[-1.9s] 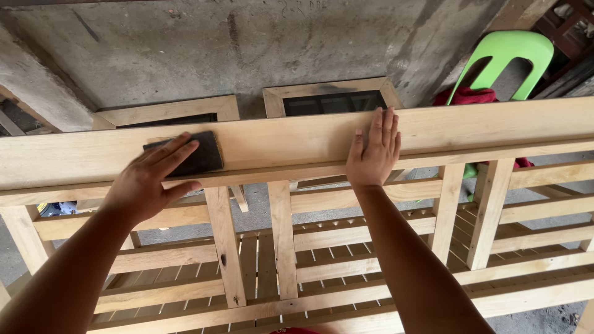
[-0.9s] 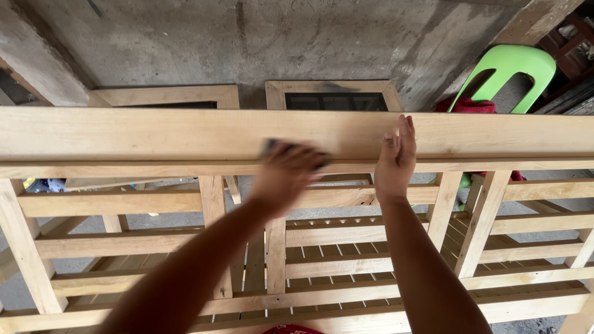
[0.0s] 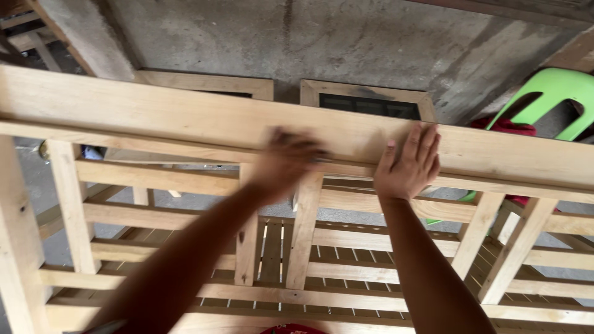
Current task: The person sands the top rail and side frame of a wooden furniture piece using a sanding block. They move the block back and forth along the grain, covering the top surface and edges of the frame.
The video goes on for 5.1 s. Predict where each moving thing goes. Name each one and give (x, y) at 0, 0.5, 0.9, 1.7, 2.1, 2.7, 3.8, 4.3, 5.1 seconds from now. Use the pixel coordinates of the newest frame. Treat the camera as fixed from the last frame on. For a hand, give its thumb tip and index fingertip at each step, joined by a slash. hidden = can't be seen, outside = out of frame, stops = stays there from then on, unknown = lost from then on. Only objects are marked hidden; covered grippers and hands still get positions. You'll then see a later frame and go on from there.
black sanding block: (297, 148) (170, 131) (308, 166) (244, 152) (381, 176) (432, 183) (232, 149) (424, 179) (231, 147)
left hand: (313, 163)/(328, 151) (192, 141)/(203, 133) (330, 189)/(343, 163) (267, 168)/(288, 142) (403, 190)/(421, 168) (441, 199)/(461, 175) (258, 171)/(274, 146) (439, 194)/(457, 175) (239, 155)/(264, 149)
right hand: (394, 141)/(422, 121) (398, 136)/(432, 121) (403, 140)/(431, 125) (426, 182)/(440, 164) (458, 208)/(473, 191) (434, 215)/(451, 193) (248, 197)/(263, 163) (436, 220)/(456, 185) (256, 203)/(253, 161)

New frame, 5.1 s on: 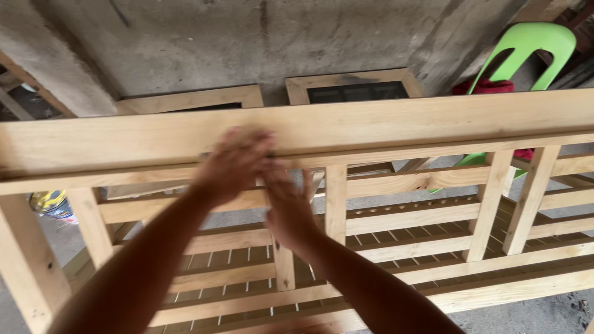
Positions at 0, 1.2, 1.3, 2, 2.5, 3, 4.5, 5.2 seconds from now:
black sanding block: (238, 158) (400, 143) (382, 144) (173, 166) (219, 159) (161, 154) (155, 158) (150, 164)
left hand: (248, 164)/(271, 153) (419, 154)/(424, 135) (401, 158)/(410, 136) (172, 176)/(169, 146) (257, 154)/(232, 126) (200, 161)/(191, 128) (185, 151)/(178, 128) (150, 158)/(133, 133)
right hand: (274, 208)/(263, 167) (413, 183)/(424, 149) (396, 184)/(406, 150) (206, 200)/(191, 165) (304, 155)/(302, 127) (294, 116)/(304, 86) (302, 115)/(320, 89) (305, 118)/(323, 89)

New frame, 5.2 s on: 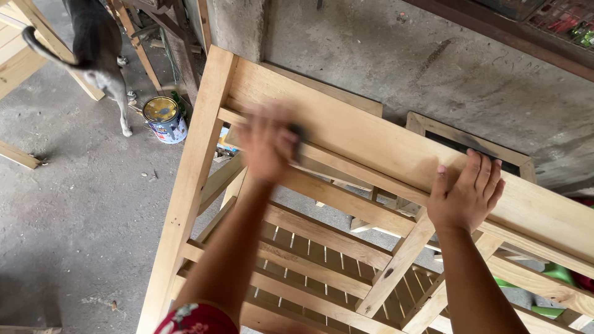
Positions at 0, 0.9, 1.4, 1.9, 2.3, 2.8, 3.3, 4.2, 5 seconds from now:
black sanding block: (278, 136) (281, 129) (312, 153) (289, 142) (279, 131) (303, 147) (325, 156) (247, 125) (315, 157)
left hand: (281, 131)/(283, 104) (290, 137)/(291, 106) (317, 194)/(330, 154) (310, 154)/(317, 144) (299, 153)/(303, 144) (321, 164)/(330, 154) (336, 173)/(349, 161) (254, 132)/(265, 120) (317, 161)/(334, 149)
right hand: (441, 167)/(472, 150) (438, 162)/(473, 146) (432, 166)/(467, 148) (424, 166)/(461, 148) (420, 167)/(457, 147) (422, 168)/(457, 148) (424, 168)/(458, 148) stops

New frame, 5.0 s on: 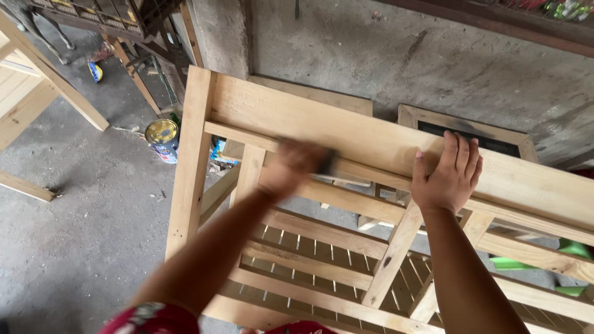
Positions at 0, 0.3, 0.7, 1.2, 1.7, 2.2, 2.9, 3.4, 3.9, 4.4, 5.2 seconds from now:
black sanding block: (308, 158) (231, 130) (246, 134) (265, 141) (347, 171) (310, 153) (330, 161) (363, 175) (216, 127) (459, 195) (233, 138)
left hand: (311, 161)/(325, 148) (243, 142)/(251, 123) (253, 140)/(263, 124) (270, 148)/(285, 130) (348, 180)/(376, 166) (309, 154)/(323, 145) (332, 169)/(347, 159) (351, 183)/(372, 163) (234, 136)/(233, 114) (471, 219)/(491, 201) (231, 163)/(262, 153)
right hand: (419, 154)/(448, 133) (417, 154)/(447, 133) (418, 153)/(447, 132) (417, 154)/(448, 132) (467, 165)/(471, 147) (437, 157)/(464, 136) (441, 156)/(463, 138) (448, 158)/(462, 139) (464, 162)/(467, 141) (562, 222)/(550, 197) (426, 165)/(444, 147)

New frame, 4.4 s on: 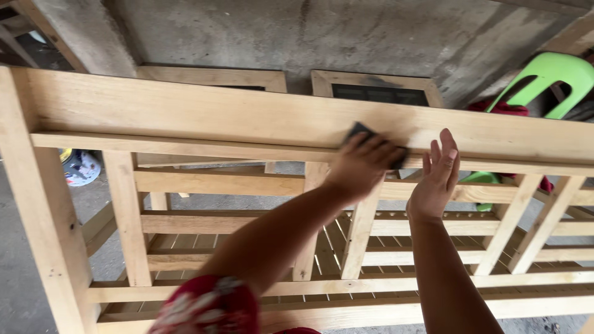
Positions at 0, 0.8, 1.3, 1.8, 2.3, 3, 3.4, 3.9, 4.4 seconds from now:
black sanding block: (374, 148) (123, 141) (239, 143) (193, 117) (232, 123) (202, 110) (177, 105) (178, 101) (140, 81)
left hand: (388, 168)/(401, 147) (132, 169)/(165, 151) (241, 163)/(266, 160) (180, 113)/(199, 121) (204, 103)/(230, 106) (77, 82)/(76, 76) (80, 87)/(86, 87) (86, 86)/(88, 88) (85, 87)/(89, 90)
right hand: (455, 152)/(445, 132) (335, 127)/(350, 104) (345, 122)/(365, 101) (268, 155)/(268, 123) (246, 125)/(257, 96) (212, 138)/(198, 116) (191, 134)/(165, 112) (182, 128)/(152, 111) (158, 107)/(127, 98)

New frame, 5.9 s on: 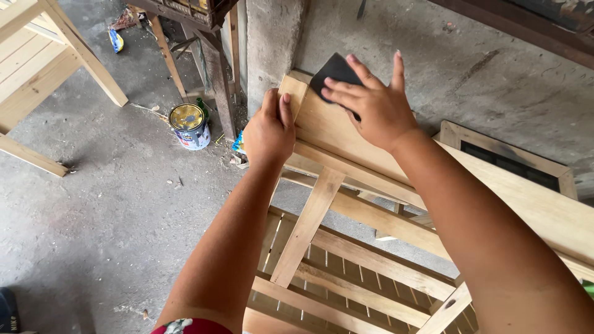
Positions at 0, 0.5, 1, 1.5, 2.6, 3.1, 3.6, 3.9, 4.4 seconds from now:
black sanding block: (339, 83) (330, 101) (404, 45) (320, 108) (338, 117) (336, 137) (339, 119) (341, 109) (341, 110)
left hand: (286, 95)/(279, 94) (282, 96)/(276, 95) (282, 97)/(277, 97) (281, 97)/(277, 99) (287, 99)/(280, 95) (286, 105)/(280, 100) (291, 108)/(285, 103) stops
right hand: (345, 106)/(315, 96) (330, 139)/(322, 119) (393, 66)/(397, 40) (317, 120)/(325, 92) (310, 118)/(316, 74) (310, 138)/(331, 121) (310, 120)/(333, 99) (316, 105)/(340, 90) (315, 108)/(337, 86)

